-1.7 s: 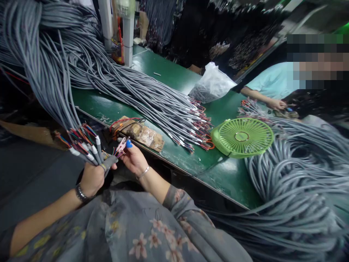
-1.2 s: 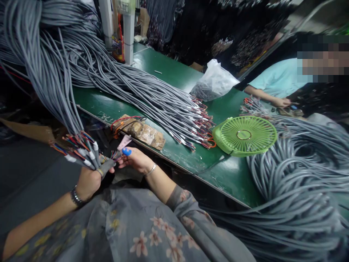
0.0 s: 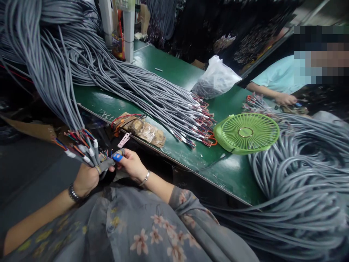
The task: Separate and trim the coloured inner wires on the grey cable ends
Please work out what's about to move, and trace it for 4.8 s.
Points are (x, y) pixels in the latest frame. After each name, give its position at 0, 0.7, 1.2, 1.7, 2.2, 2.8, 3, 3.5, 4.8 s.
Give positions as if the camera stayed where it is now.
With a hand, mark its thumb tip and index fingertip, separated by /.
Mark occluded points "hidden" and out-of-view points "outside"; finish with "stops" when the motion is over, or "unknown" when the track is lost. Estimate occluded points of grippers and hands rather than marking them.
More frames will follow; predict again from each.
bunch of grey cables with coloured wire ends: (91, 157) (87, 154) (93, 156) (95, 154) (92, 156) (95, 149) (96, 147) (98, 148) (89, 154)
left hand: (114, 159)/(111, 168) (110, 157)/(107, 160) (116, 161)/(112, 164) (117, 162)/(110, 169) (115, 162)/(110, 168) (119, 154)/(116, 160) (119, 154)/(116, 159) (118, 154)/(117, 160) (113, 157)/(110, 161)
right hand: (104, 155)/(115, 158) (108, 162)/(117, 162) (115, 151)/(119, 153) (112, 156)/(118, 154) (112, 153)/(119, 154) (123, 134)/(123, 145) (123, 134)/(121, 144) (125, 129)/(120, 137) (126, 128)/(120, 142)

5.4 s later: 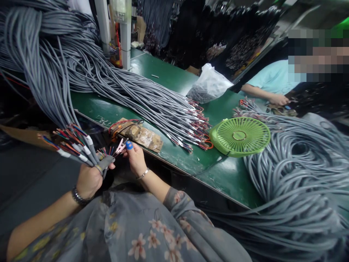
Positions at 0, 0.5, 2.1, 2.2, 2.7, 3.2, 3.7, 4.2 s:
bunch of grey cables with coloured wire ends: (88, 157) (92, 157) (85, 161) (81, 161) (91, 153) (93, 154) (86, 158) (90, 155)
left hand: (112, 157)/(107, 161) (113, 159)/(109, 163) (110, 163)/(106, 168) (110, 163)/(104, 166) (118, 161)/(113, 163) (117, 161)/(111, 166) (113, 163)/(105, 169) (113, 157)/(109, 163)
right hand: (122, 137)/(122, 148) (124, 132)/(116, 144) (113, 153)/(122, 159) (121, 146)/(126, 155) (122, 131)/(115, 145) (122, 129)/(117, 143) (119, 137)/(119, 146) (119, 134)/(117, 143)

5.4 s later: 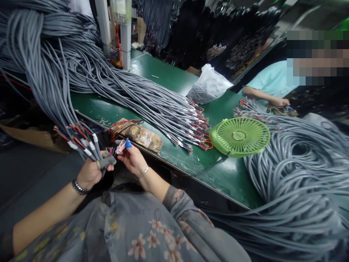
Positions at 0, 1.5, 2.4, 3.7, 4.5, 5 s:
bunch of grey cables with coloured wire ends: (91, 151) (89, 160) (93, 149) (109, 176) outside (87, 162)
single grey cable: hidden hidden hidden hidden (125, 175) (109, 184)
left hand: (117, 160)/(109, 165) (113, 164)/(107, 172) (118, 160)/(111, 165) unknown
right hand: (121, 136)/(118, 146) (107, 166)/(114, 165) (121, 132)/(117, 145) (125, 171)/(124, 170) (124, 168)/(126, 169) (107, 179)/(110, 180)

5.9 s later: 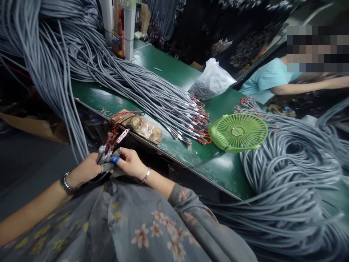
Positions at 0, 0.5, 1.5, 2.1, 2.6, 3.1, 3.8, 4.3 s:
bunch of grey cables with coloured wire ends: (103, 154) (91, 150) (99, 153) (93, 153) (86, 149) (92, 154) (86, 152) (96, 154)
left hand: (118, 168)/(111, 169) (118, 155)/(108, 164) (122, 157)/(112, 167) (116, 156)/(109, 166) (112, 153)/(105, 160) (114, 157)/(108, 165) (113, 154)/(106, 163) (116, 162)/(105, 171)
right hand: (102, 160)/(114, 159) (107, 150)/(119, 155) (108, 148)/(117, 152) (110, 156)/(118, 156) (103, 166)/(115, 163) (104, 153)/(117, 156) (106, 155)/(117, 157) (109, 157)/(117, 151)

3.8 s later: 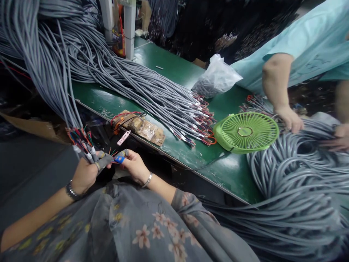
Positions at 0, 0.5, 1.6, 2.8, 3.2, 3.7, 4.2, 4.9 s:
bunch of grey cables with coloured wire ends: (87, 154) (97, 156) (100, 155) (97, 156) (95, 155) (90, 144) (100, 134) (101, 136)
left hand: (114, 156)/(108, 165) (117, 165)/(106, 173) (117, 168)/(105, 175) (118, 164)/(105, 173) (116, 161)/(107, 171) (116, 160)/(108, 164) (121, 154)/(116, 155) (121, 155)/(116, 157)
right hand: (107, 158)/(119, 159) (110, 159)/(118, 153) (111, 163)/(116, 154) (107, 164)/(117, 154) (107, 161)/(117, 152) (122, 132)/(122, 145) (121, 130)/(122, 141) (126, 123)/(120, 138)

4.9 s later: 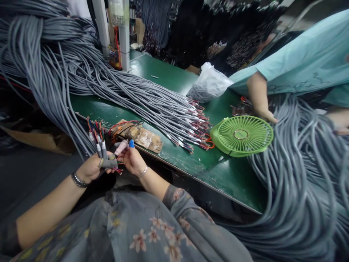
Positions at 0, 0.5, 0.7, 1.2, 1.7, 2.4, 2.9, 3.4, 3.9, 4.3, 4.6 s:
bunch of grey cables with coloured wire ends: (100, 147) (92, 153) (93, 148) (98, 148) (89, 154) (93, 151) (88, 157) (91, 155) (92, 157) (86, 158) (88, 156)
left hand: (120, 165)/(115, 166) (118, 164)/(109, 171) (117, 163)/(108, 168) (120, 161)/(112, 165) (117, 165)/(111, 171) (117, 160)/(112, 166) (117, 163)/(111, 170) (118, 157)/(112, 164) (118, 159)/(112, 168) (113, 160)/(108, 165) (115, 158)/(110, 163)
right hand: (124, 133)/(118, 147) (118, 140)/(119, 150) (118, 140)/(118, 150) (122, 134)/(119, 145) (119, 139)/(119, 149) (122, 136)/(117, 146) (122, 136)/(119, 147) (122, 135)/(118, 147) (124, 134)/(119, 145) (120, 138)/(120, 148) (120, 140)/(120, 147)

